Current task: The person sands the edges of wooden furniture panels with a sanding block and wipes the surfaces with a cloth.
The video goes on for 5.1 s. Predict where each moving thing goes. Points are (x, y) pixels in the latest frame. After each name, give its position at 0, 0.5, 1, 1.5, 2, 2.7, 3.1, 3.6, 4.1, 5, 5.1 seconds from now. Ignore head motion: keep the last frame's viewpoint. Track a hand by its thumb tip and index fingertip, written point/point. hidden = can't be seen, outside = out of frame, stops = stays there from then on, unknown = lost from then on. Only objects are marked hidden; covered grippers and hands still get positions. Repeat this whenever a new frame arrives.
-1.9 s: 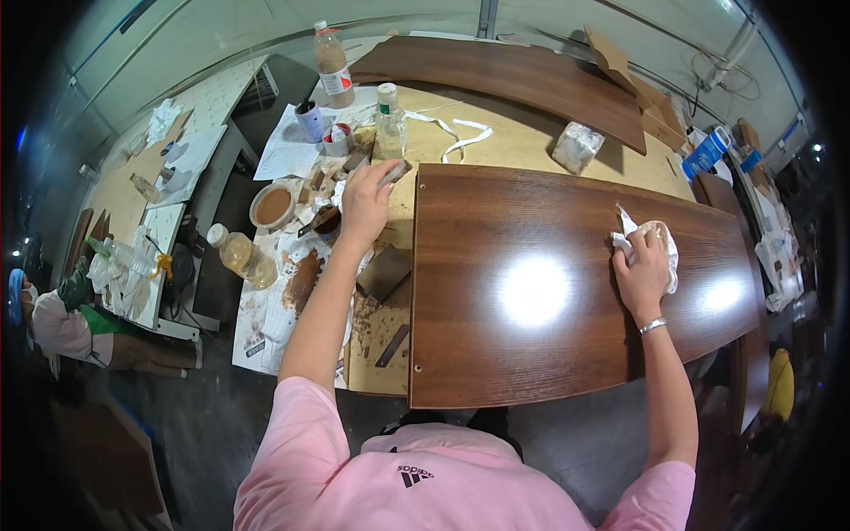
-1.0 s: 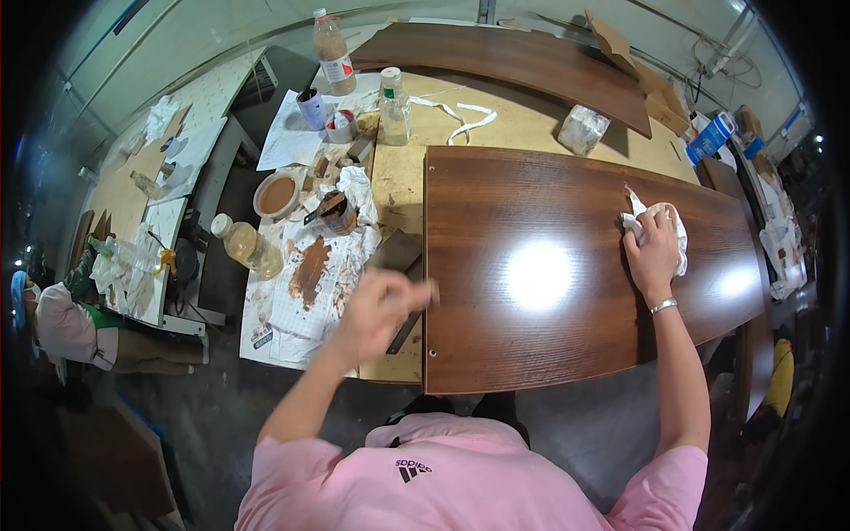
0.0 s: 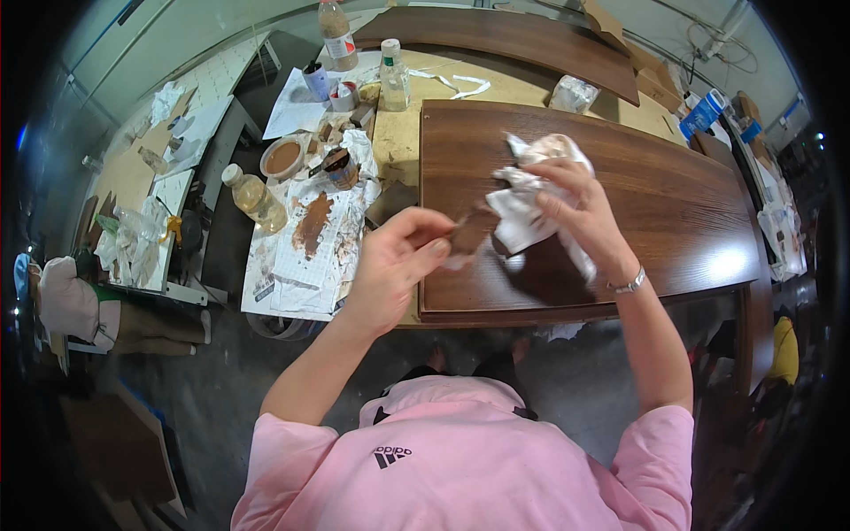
stained white cloth: (542, 196) (515, 201) (393, 173) (428, 108) (436, 155) (451, 201) (343, 279) (349, 280) (326, 225) (617, 151) (618, 150)
small brown sanding block: (467, 232) (608, 176) (597, 189) (596, 190) (596, 196) (592, 188) (435, 91) (460, 100) (595, 109) (690, 155) (683, 153)
left hand: (440, 244)/(445, 221) (536, 159)/(527, 117) (395, 190)/(409, 162) (421, 124)/(434, 104) (422, 163)/(440, 143) (435, 204)/(460, 185) (340, 291)/(341, 258) (348, 284)/(345, 257) (321, 241)/(324, 209) (612, 164)/(619, 143) (614, 164)/(622, 143)
right hand: (538, 199)/(532, 178) (609, 179)/(598, 174) (591, 188)/(589, 190) (593, 190)/(591, 192) (592, 198)/(591, 198) (594, 187)/(590, 185) (439, 96)/(442, 97) (460, 109)/(466, 111) (576, 120)/(577, 119) (688, 159)/(688, 161) (685, 158)/(685, 161)

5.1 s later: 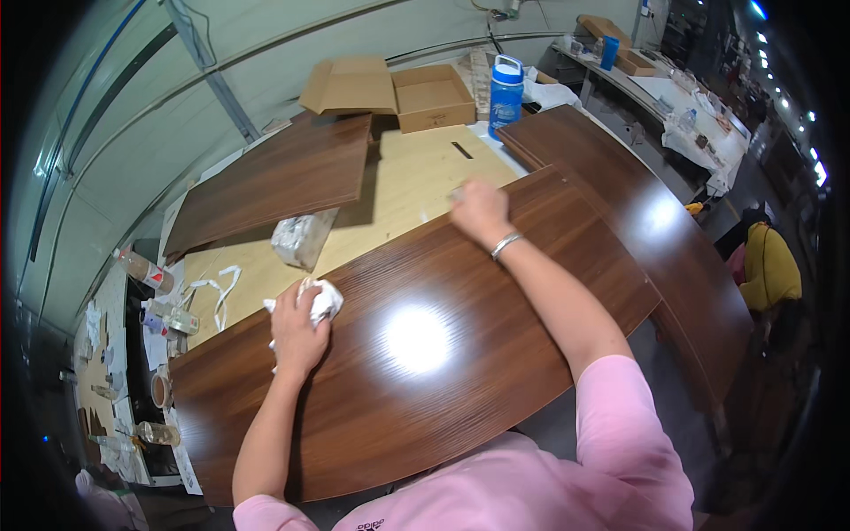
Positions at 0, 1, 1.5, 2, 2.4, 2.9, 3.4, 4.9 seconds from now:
stained white cloth: (316, 303) (309, 301) (306, 302) (303, 300) (305, 287) (391, 242) (636, 268) (604, 228)
small brown sanding block: (456, 196) (553, 163) (575, 185) (591, 207) (643, 269) (676, 298) (626, 311) (601, 338)
left hand: (321, 319)/(316, 291) (308, 319)/(306, 291) (304, 320)/(301, 291) (299, 317)/(296, 290) (301, 306)/(299, 277) (386, 256)/(389, 228) (637, 277)/(647, 262) (601, 236)/(622, 224)
right hand: (459, 202)/(465, 204) (552, 164)/(550, 160) (574, 190)/(569, 183) (593, 213)/(586, 205) (645, 276)/(636, 262) (681, 305)/(669, 292) (631, 326)/(623, 307) (604, 351)/(588, 341)

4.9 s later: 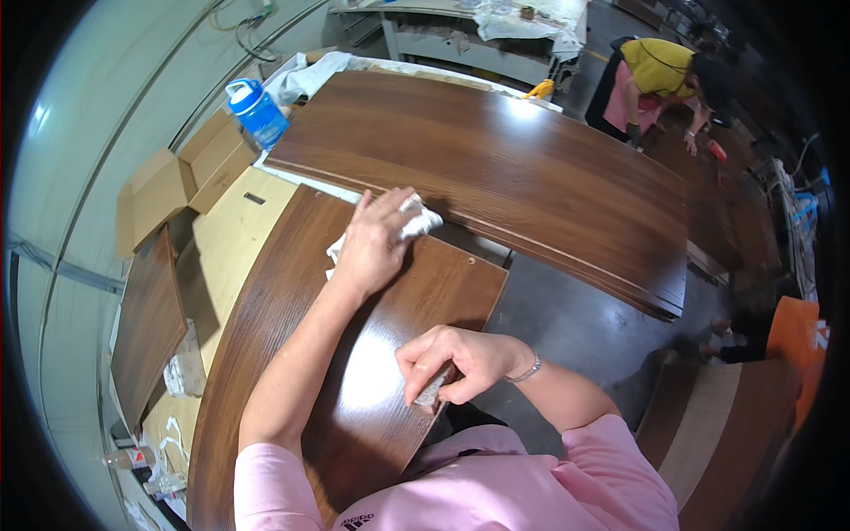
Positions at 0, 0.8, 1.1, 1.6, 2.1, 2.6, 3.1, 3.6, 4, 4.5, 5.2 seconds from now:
stained white cloth: (398, 226) (361, 275) (231, 331) (247, 336) (250, 334) (248, 332) (250, 349) (206, 513) (215, 519) outside outside
small brown sanding block: (432, 388) (494, 358) (503, 343) (474, 362) (520, 279) (426, 429) (430, 444) outside outside outside outside
left hand: (402, 235)/(419, 205) (338, 284)/(349, 263) (228, 341)/(220, 321) (248, 351)/(240, 334) (248, 353)/(242, 335) (247, 350)/(242, 333) (255, 364)/(243, 346) (215, 520)/(201, 511) (221, 522)/(208, 515) outside outside
right hand: (443, 399)/(412, 404) (490, 377)/(477, 357) (502, 349)/(506, 329) (469, 366)/(468, 346) (513, 284)/(515, 265) (442, 428)/(433, 417) (429, 444)/(420, 436) outside outside outside outside/(212, 527)

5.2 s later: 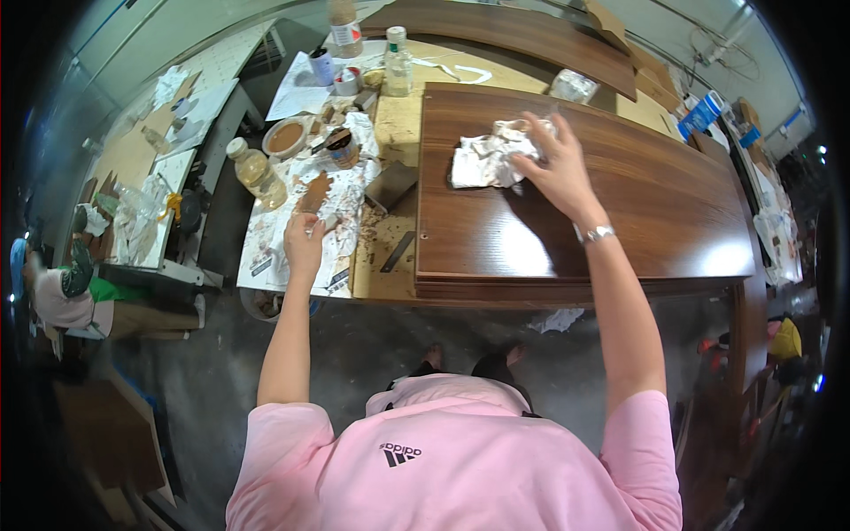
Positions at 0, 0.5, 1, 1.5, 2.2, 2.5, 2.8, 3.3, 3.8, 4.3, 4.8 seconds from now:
stained white cloth: (497, 154) (594, 270) (574, 264) (711, 309) (674, 271) (648, 263) (614, 263) (682, 283) stops
left hand: (317, 223)/(313, 219) (369, 152)/(372, 145) (499, 140)/(500, 128) stops
right hand: (515, 157)/(523, 127) (595, 282)/(613, 269) (557, 281)/(568, 276) (731, 319)/(738, 279) (683, 266)/(684, 256) (653, 257)/(664, 237) (570, 255)/(584, 229) (670, 272)/(696, 253) (676, 270)/(691, 258) stops

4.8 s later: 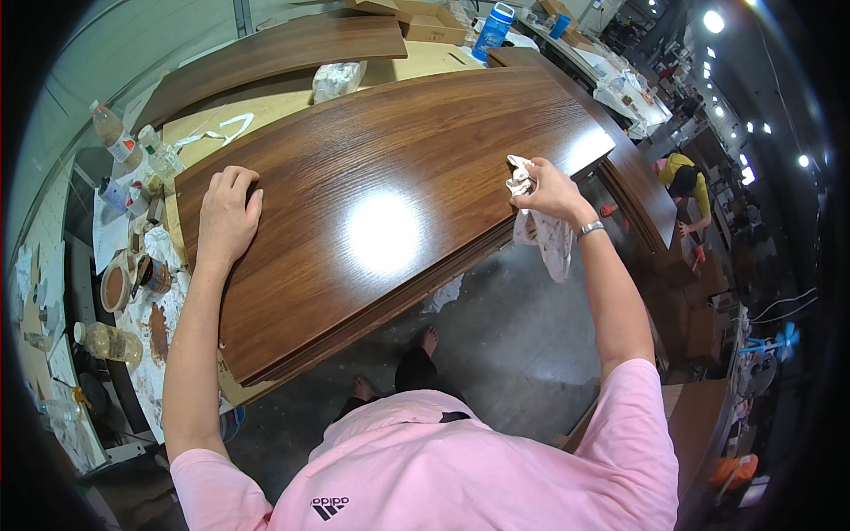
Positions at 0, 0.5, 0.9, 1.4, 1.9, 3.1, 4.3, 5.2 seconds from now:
stained white cloth: (534, 208) (533, 210) (535, 210) (518, 167) (448, 187) (245, 385) (217, 177) (232, 205)
left hand: (257, 193)/(253, 180) (258, 193)/(254, 180) (259, 191)/(254, 179) (260, 192)/(256, 180) (253, 196)/(248, 185) (246, 381)/(240, 344) (222, 160)/(220, 152) (272, 200)/(267, 168)
right hand: (517, 200)/(528, 182) (506, 193)/(526, 184) (507, 190)/(528, 188) (454, 155)/(482, 149) (363, 218)/(390, 171) (397, 191)/(402, 154) (391, 197)/(394, 161) (379, 188)/(391, 157)

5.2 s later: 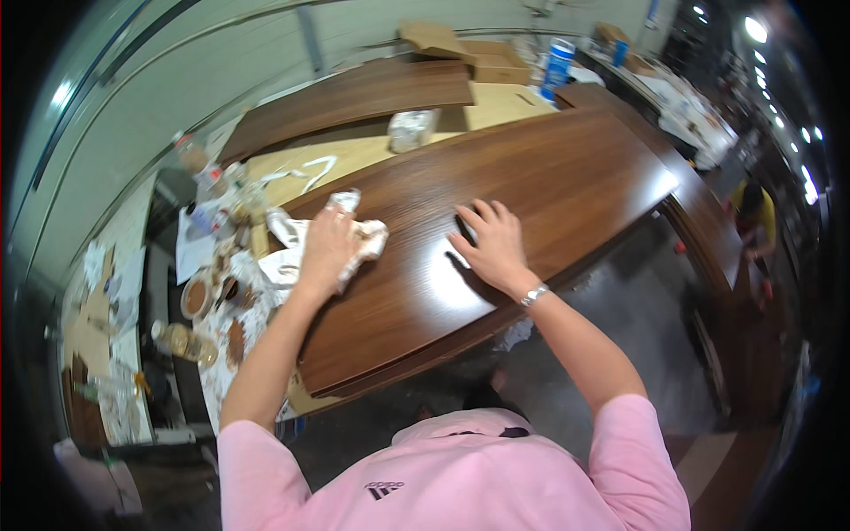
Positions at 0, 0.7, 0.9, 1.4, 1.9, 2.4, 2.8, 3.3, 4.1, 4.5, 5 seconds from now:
stained white cloth: (319, 243) (527, 207) (553, 200) (581, 192) (656, 154) (609, 196) (655, 191) (656, 192) (639, 161) (616, 123) (620, 138)
left hand: (355, 241)/(351, 213) (401, 207)/(403, 194) (408, 209)/(411, 194) (395, 210)/(401, 194) (463, 188)/(448, 155) (608, 225)/(618, 214) (650, 209)/(657, 200) (650, 209)/(659, 201) (637, 176)/(640, 167) (625, 143)/(624, 140) (627, 157)/(623, 143)
right hand: (452, 237)/(463, 208) (529, 233)/(539, 211) (534, 223)/(545, 207) (585, 209)/(580, 192) (661, 158)/(663, 149) (634, 266)/(629, 246) (597, 263)/(588, 238) (599, 262)/(589, 239) (603, 258)/(597, 237) (613, 255)/(607, 232) (634, 209)/(632, 197)

